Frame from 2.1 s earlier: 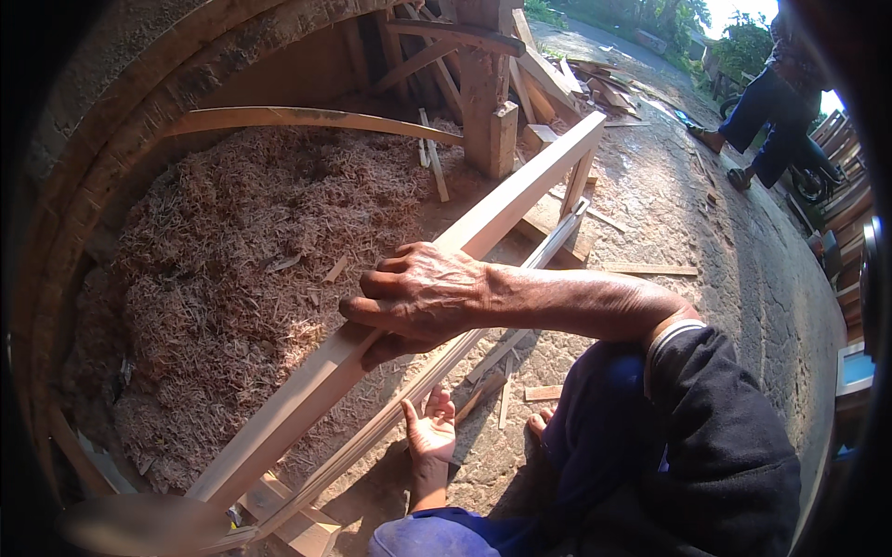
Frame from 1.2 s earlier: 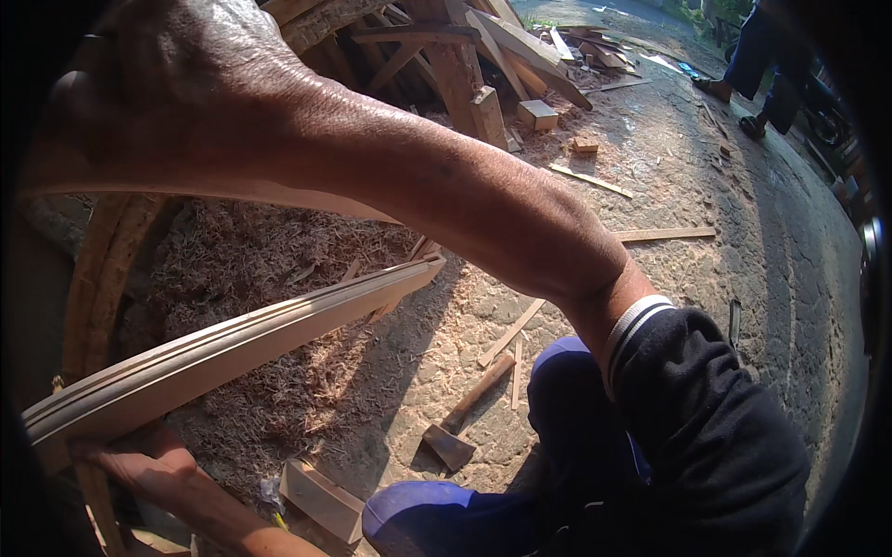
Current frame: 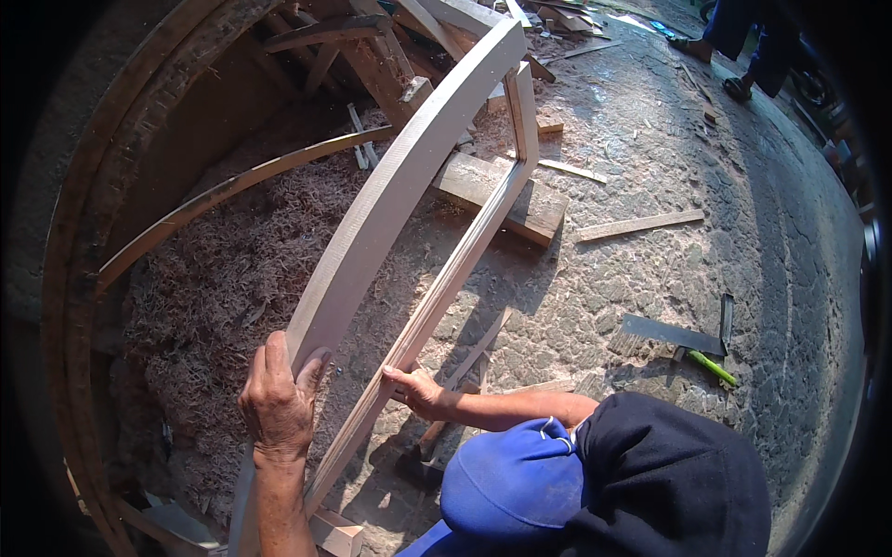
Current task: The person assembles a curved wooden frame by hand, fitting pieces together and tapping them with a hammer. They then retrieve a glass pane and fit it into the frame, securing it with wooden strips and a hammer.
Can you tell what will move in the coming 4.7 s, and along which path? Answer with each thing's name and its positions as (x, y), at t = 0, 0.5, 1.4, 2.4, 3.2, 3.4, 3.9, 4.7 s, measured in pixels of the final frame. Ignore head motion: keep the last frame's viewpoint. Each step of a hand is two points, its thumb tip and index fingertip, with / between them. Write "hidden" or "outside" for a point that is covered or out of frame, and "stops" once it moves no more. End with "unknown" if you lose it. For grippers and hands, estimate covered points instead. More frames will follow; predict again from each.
long loose wooden rail: (355, 251) (301, 365) (285, 207) (279, 160) (321, 327) (336, 343) (373, 311) (370, 299)
U-shaped grooved wooden frame: (425, 320) (370, 407) (430, 311) (430, 309) (397, 377) (396, 379) (419, 341) (418, 337)
left hand: (322, 356)/(283, 331) (339, 327)/(294, 322) (215, 302)/(182, 289) (197, 299)/(168, 311) (340, 312)/(306, 314) (355, 326)/(324, 328) (364, 371)/(344, 362) (349, 353)/(332, 344)
right hand: (387, 367)/(382, 367) (398, 383)/(401, 372) (393, 317)/(427, 316) (401, 314)/(420, 319) (415, 299)/(431, 301) (413, 299)/(429, 301) (407, 312)/(425, 317) (404, 314)/(423, 317)

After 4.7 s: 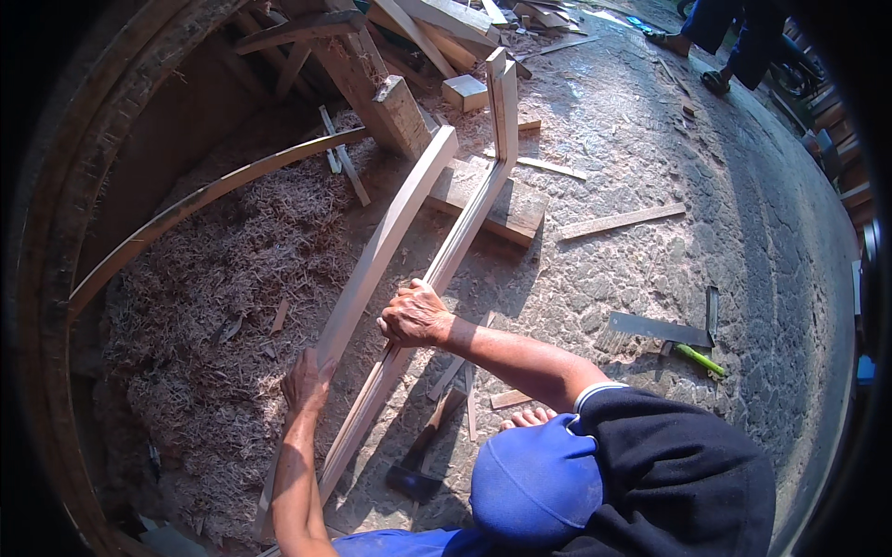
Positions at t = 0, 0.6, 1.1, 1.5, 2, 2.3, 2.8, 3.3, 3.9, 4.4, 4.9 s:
long loose wooden rail: (348, 309) (203, 197) (468, 265) (448, 337) (426, 361) (438, 367) (431, 385) (423, 356) stops
U-shaped grooved wooden frame: (400, 345) (401, 336) (393, 360) (402, 336) (403, 336) (403, 336) (395, 354) (387, 352) (400, 332) (402, 336) (382, 371)
left hand: (330, 365)/(311, 356) (199, 317)/(163, 304) (358, 428)/(317, 407) (385, 447)/(357, 437) (395, 447)/(371, 439) (412, 443)/(390, 434) (377, 456)/(348, 439) (339, 465)/(327, 455) (353, 441)/(342, 430) (356, 440)/(343, 432) (361, 432)/(347, 427)
right hand: (384, 323)/(404, 325) (378, 324)/(400, 325) (381, 329)/(386, 319) (409, 351)/(384, 335) (447, 356)/(434, 332) (473, 380)/(464, 370) (410, 364)/(384, 344) (385, 370)/(375, 361) (396, 141)/(438, 141) (382, 134)/(401, 129) (372, 358)/(369, 337)

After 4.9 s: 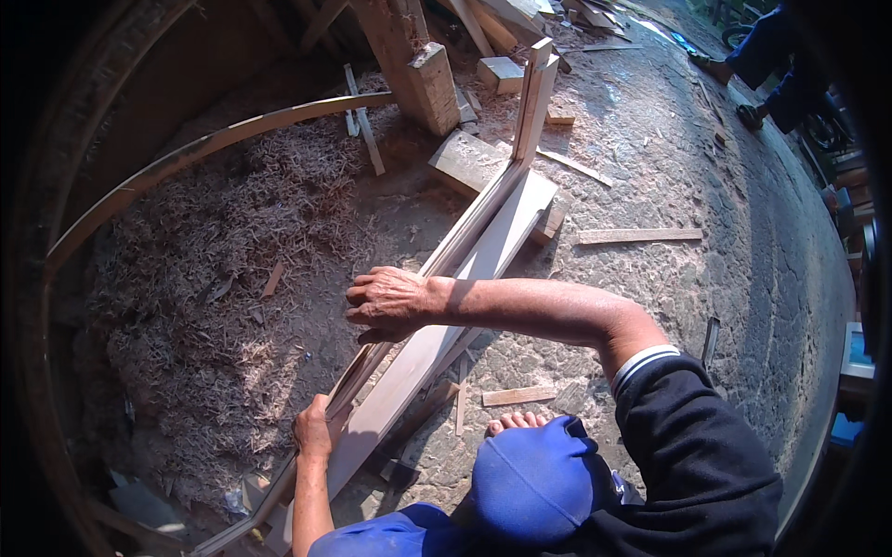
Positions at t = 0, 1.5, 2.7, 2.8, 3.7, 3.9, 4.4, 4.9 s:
U-shaped grooved wooden frame: (374, 351) (322, 428) (372, 357) (380, 343) (388, 332) stops
left hand: (344, 411)/(330, 405) (187, 494)/(195, 504) (263, 497)/(261, 504) (273, 505)/(271, 506) (346, 555)/(341, 544) (330, 555)/(335, 548) outside (319, 552)/(350, 547)
right hand: (368, 339)/(367, 316) (371, 387)/(365, 363) (357, 413)/(352, 379) (358, 413)/(347, 381) (433, 521)/(450, 484) (438, 518)/(463, 482) outside/(514, 556) outside

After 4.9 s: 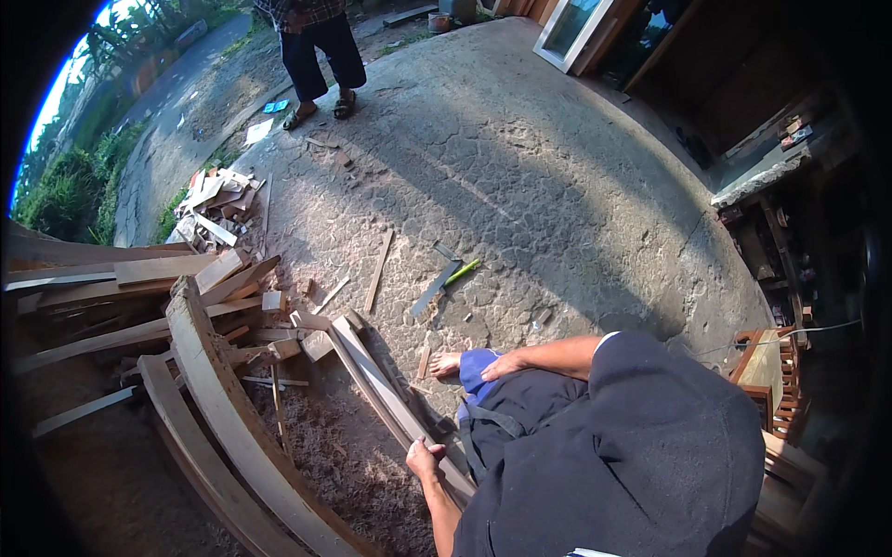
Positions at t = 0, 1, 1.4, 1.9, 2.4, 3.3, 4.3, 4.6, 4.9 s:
left hand: (416, 443)/(424, 438) (431, 342)/(435, 344) (453, 246)/(455, 253) (520, 122)/(520, 127) (564, 89)/(561, 95) (610, 33)/(609, 37) outside stops
right hand: (480, 384)/(479, 378) (560, 276)/(559, 282) (585, 214)/(581, 220) (623, 211)/(618, 220) (643, 160)/(640, 166) (669, 13)/(671, 13) (674, 15)/(676, 11) stops

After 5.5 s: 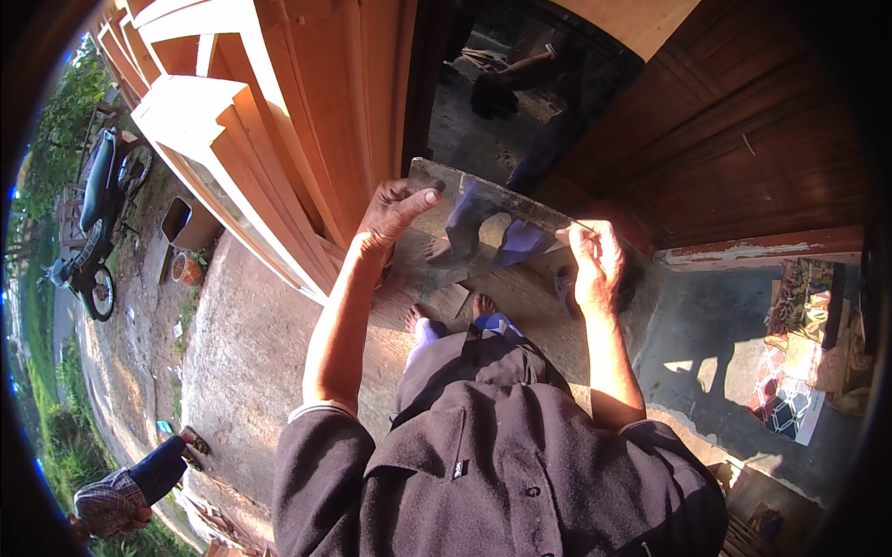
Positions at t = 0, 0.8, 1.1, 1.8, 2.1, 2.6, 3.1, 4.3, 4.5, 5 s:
clear glass pane: (481, 244) (407, 164) (285, 278) outside (436, 544) (455, 529) (452, 535) outside outside outside
left hand: (436, 194)/(433, 200) (289, 289)/(324, 278) unknown
right hand: (573, 232)/(573, 227) (549, 259)/(532, 202) (457, 340)/(435, 295) (397, 502)/(392, 488) (406, 550)/(388, 547) outside outside outside outside outside

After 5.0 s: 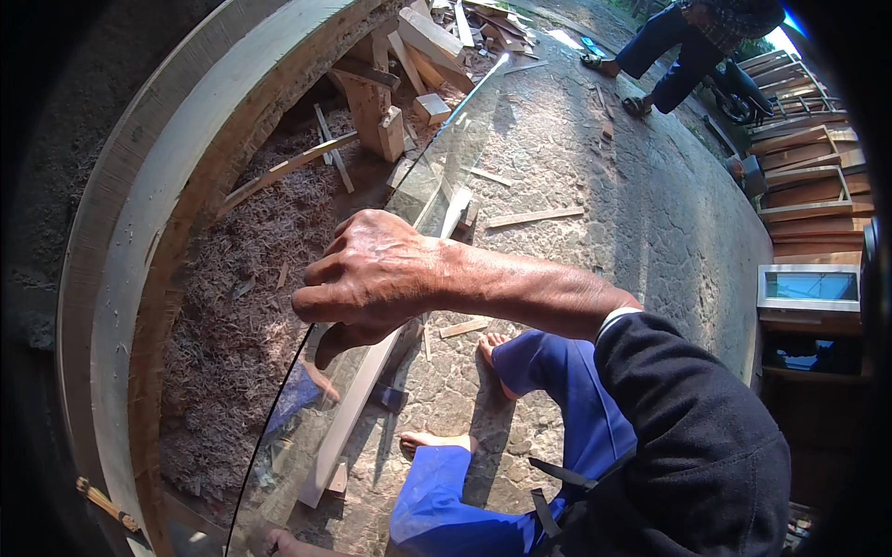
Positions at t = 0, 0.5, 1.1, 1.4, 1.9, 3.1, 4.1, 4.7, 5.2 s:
clear glass pane: (355, 320) (312, 276) (309, 285) (315, 285) (315, 287) (299, 378) (298, 375) stops
left hand: (253, 535)/(252, 524) (247, 471)/(244, 460) (254, 482)/(250, 472) (260, 487)/(255, 476) (264, 493)/(260, 483) (274, 476)/(276, 461) (273, 470)/(277, 456) stops
right hand: (336, 363)/(332, 305) (333, 337)/(329, 288) (324, 329)/(323, 282) (324, 323)/(321, 276) (330, 319)/(329, 274) (331, 277)/(329, 249) stops

